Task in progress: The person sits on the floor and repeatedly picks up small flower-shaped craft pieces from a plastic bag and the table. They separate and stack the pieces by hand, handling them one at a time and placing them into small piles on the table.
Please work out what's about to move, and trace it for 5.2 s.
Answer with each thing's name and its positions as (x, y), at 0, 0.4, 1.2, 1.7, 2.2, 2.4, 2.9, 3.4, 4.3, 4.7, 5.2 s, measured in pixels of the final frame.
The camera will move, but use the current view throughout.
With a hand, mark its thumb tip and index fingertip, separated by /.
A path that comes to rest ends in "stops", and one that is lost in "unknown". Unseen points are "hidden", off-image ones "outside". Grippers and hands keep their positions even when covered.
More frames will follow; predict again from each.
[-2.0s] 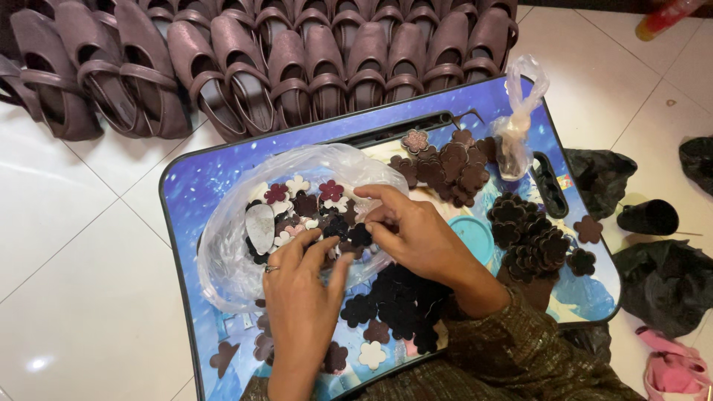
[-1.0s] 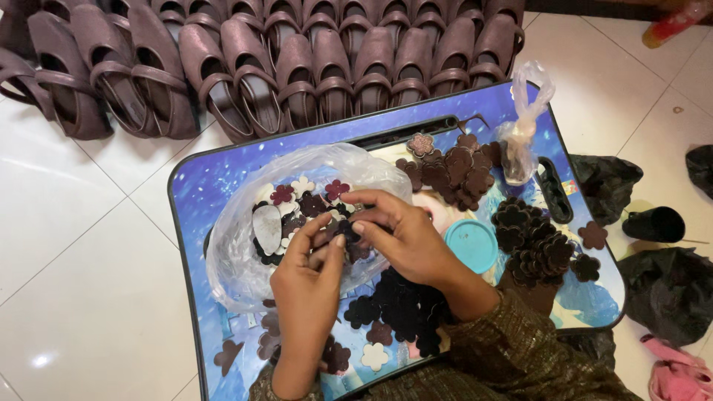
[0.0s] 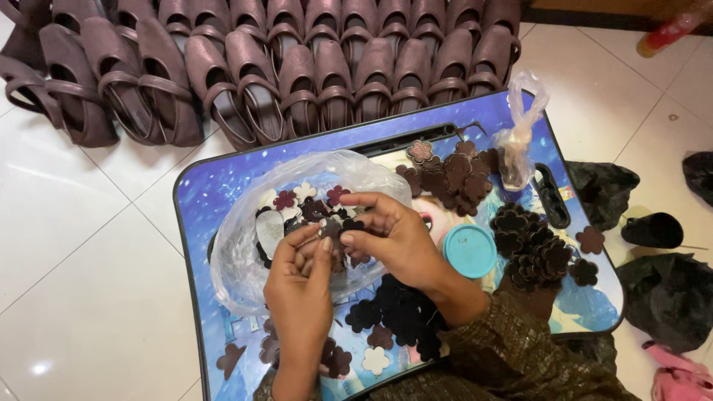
black flower piece: (352, 226) (348, 242) (320, 245) (334, 288) hidden hidden hidden hidden hidden hidden hidden
pale lilac flower piece: hidden hidden hidden hidden (338, 214) (333, 226) (337, 245) (337, 245) (337, 245) hidden hidden
black flower piece: hidden hidden hidden hidden hidden hidden hidden (323, 233) (323, 233) (340, 233) (340, 237)
left hand: (327, 242)/(317, 226) (341, 244)/(338, 243) (308, 242)/(312, 233) (354, 289)/(348, 276) (336, 269)/(325, 251) (326, 244)/(301, 217) (313, 243)/(309, 226) (313, 242)/(293, 212) (308, 247)/(286, 220) (325, 237)/(310, 210) (331, 245)/(312, 216)
right hand: (345, 239)/(339, 198) (355, 250)/(344, 206) (377, 208)/(371, 189) (346, 252)/(322, 206) (350, 226)/(343, 183) (348, 236)/(339, 192) (353, 230)/(343, 190) (348, 237)/(345, 192) (355, 233)/(352, 181) (355, 234)/(351, 200) (348, 245)/(347, 196)

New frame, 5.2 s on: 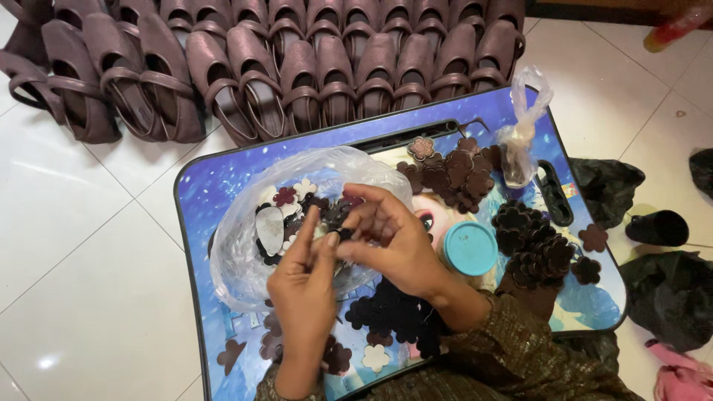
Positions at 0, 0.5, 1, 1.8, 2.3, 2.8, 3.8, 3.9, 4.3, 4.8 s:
black flower piece: (341, 234) (326, 244) hidden hidden hidden hidden hidden hidden hidden hidden
left hand: (332, 241)/(313, 212) (319, 241)/(300, 214) (341, 264)/(337, 254) (324, 243)/(310, 216) (335, 254)/(317, 219) (337, 244)/(333, 231) (327, 336)/(315, 300) (346, 350)/(334, 320) (315, 350)/(304, 323) (287, 351)/(289, 331)
right hand: (349, 241)/(348, 192) (370, 207)/(368, 175) (355, 233)/(340, 187) (354, 247)/(344, 200) (361, 216)/(354, 182) (354, 241)/(344, 211) (367, 223)/(362, 184) (362, 228)/(356, 191) (350, 249)/(336, 218) (341, 256)/(330, 207)

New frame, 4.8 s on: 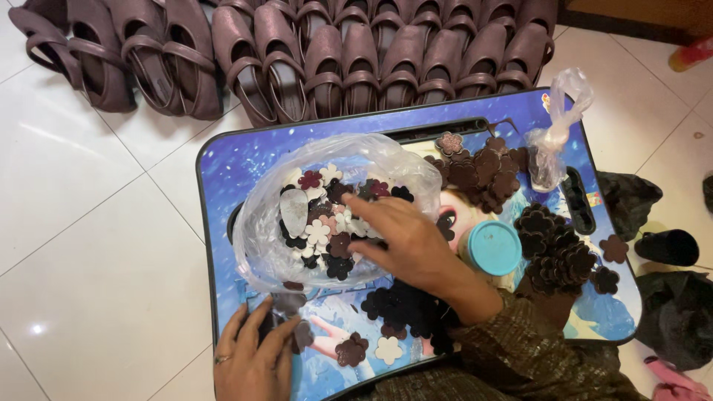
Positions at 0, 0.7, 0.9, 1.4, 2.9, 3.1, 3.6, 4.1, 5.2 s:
dark brown flower piece: (341, 244) (357, 234) (347, 233) (359, 250) (358, 256) (381, 313) (350, 347) stops
left hand: (289, 338)/(293, 318) (342, 239)/(336, 233) (331, 242)/(329, 238) (345, 248)/(347, 246) (345, 266)/(340, 264) (365, 316)/(360, 306) (335, 344)/(334, 319) (321, 256)/(308, 234) (339, 269)/(327, 265)
right hand: (354, 246)/(350, 196) (373, 228)/(364, 187) (377, 230)/(378, 176) (365, 233)/(362, 190) (370, 238)/(362, 200) (383, 221)/(373, 192) (374, 226)/(367, 196) (366, 224)/(357, 184) (388, 207)/(382, 181)

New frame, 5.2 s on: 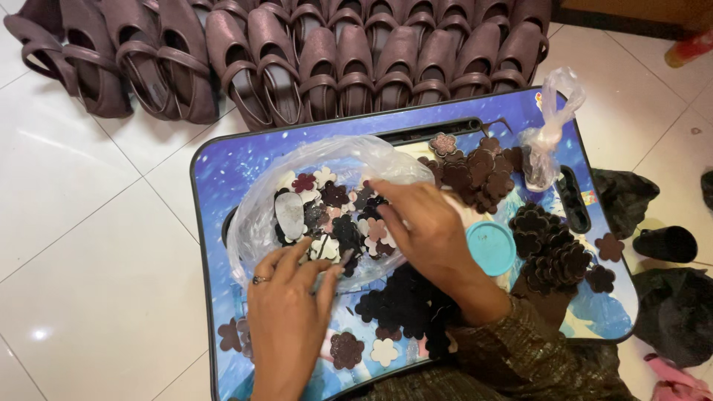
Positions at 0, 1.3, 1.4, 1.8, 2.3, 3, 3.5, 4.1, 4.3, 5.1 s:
left hand: (336, 271)/(324, 267) (319, 225)/(303, 212) (323, 224)/(306, 209) (357, 225)/(332, 200) (352, 233)/(324, 192) (340, 232)/(322, 203) (321, 238)/(307, 217) (344, 240)/(331, 216) (335, 244)/(328, 218) (332, 225)/(328, 226)
right hand: (384, 208)/(377, 183) (354, 245)/(360, 176) (355, 245)/(357, 180) (365, 228)/(364, 182) (368, 224)/(369, 184) (368, 228)/(367, 182) (388, 204)/(385, 186) (369, 225)/(363, 190) (381, 214)/(377, 179) (374, 225)/(364, 183)

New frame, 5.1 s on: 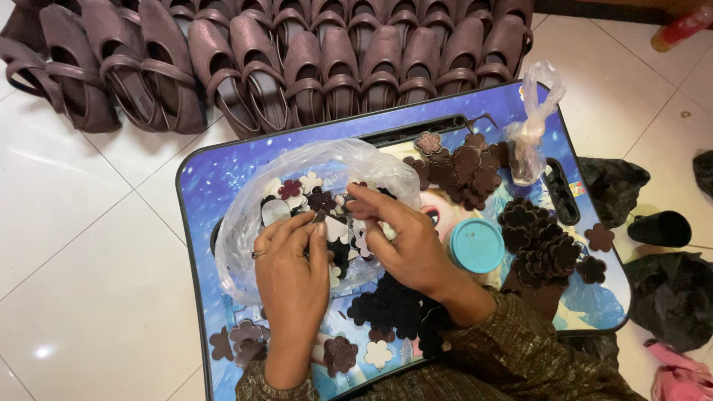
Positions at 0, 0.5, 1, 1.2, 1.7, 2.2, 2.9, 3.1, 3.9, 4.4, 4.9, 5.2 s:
black flower piece: hidden hidden hidden hidden (361, 224) (349, 237) (341, 230) (339, 228) (344, 234) hidden hidden hidden
left hand: (323, 229)/(320, 230) (325, 229)/(319, 213) (342, 245)/(330, 224) (340, 240)/(333, 227) (329, 245)/(315, 224) (334, 246)/(300, 210) (332, 241)/(298, 207) (337, 236)/(311, 207) (338, 236)/(321, 206) (364, 296)/(354, 261) (345, 257)/(328, 229) (341, 243)/(334, 224)
right hand: (366, 227)/(353, 185) (360, 243)/(351, 193) (372, 221)/(366, 178) (367, 229)/(360, 183) (373, 218)/(369, 179) (352, 244)/(353, 186) (364, 226)/(356, 191) (370, 224)/(356, 190) (358, 234)/(351, 198) (377, 240)/(357, 207) (375, 224)/(366, 181) (374, 226)/(365, 184)

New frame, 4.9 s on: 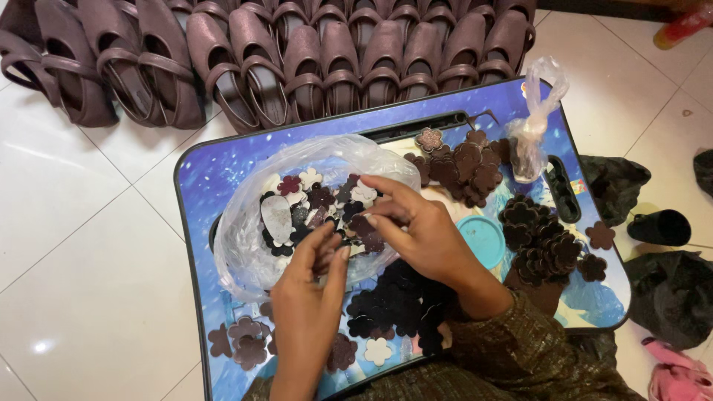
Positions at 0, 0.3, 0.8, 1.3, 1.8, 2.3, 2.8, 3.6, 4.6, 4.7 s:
left hand: (345, 253)/(328, 225) (341, 240)/(334, 221) (337, 247)/(330, 231) (327, 243)/(325, 222) (327, 231)/(327, 217) (327, 237)/(286, 203) (338, 241)/(316, 209) (345, 243)/(320, 208) (333, 266)/(324, 245) (337, 253)/(324, 231)
right hand: (375, 220)/(366, 178) (374, 223)/(365, 181) (361, 226)/(343, 186) (362, 233)/(353, 190) (366, 228)/(360, 189) (368, 231)/(369, 201) (357, 239)/(353, 188) (369, 213)/(363, 173) (377, 225)/(374, 175) (371, 234)/(365, 185)

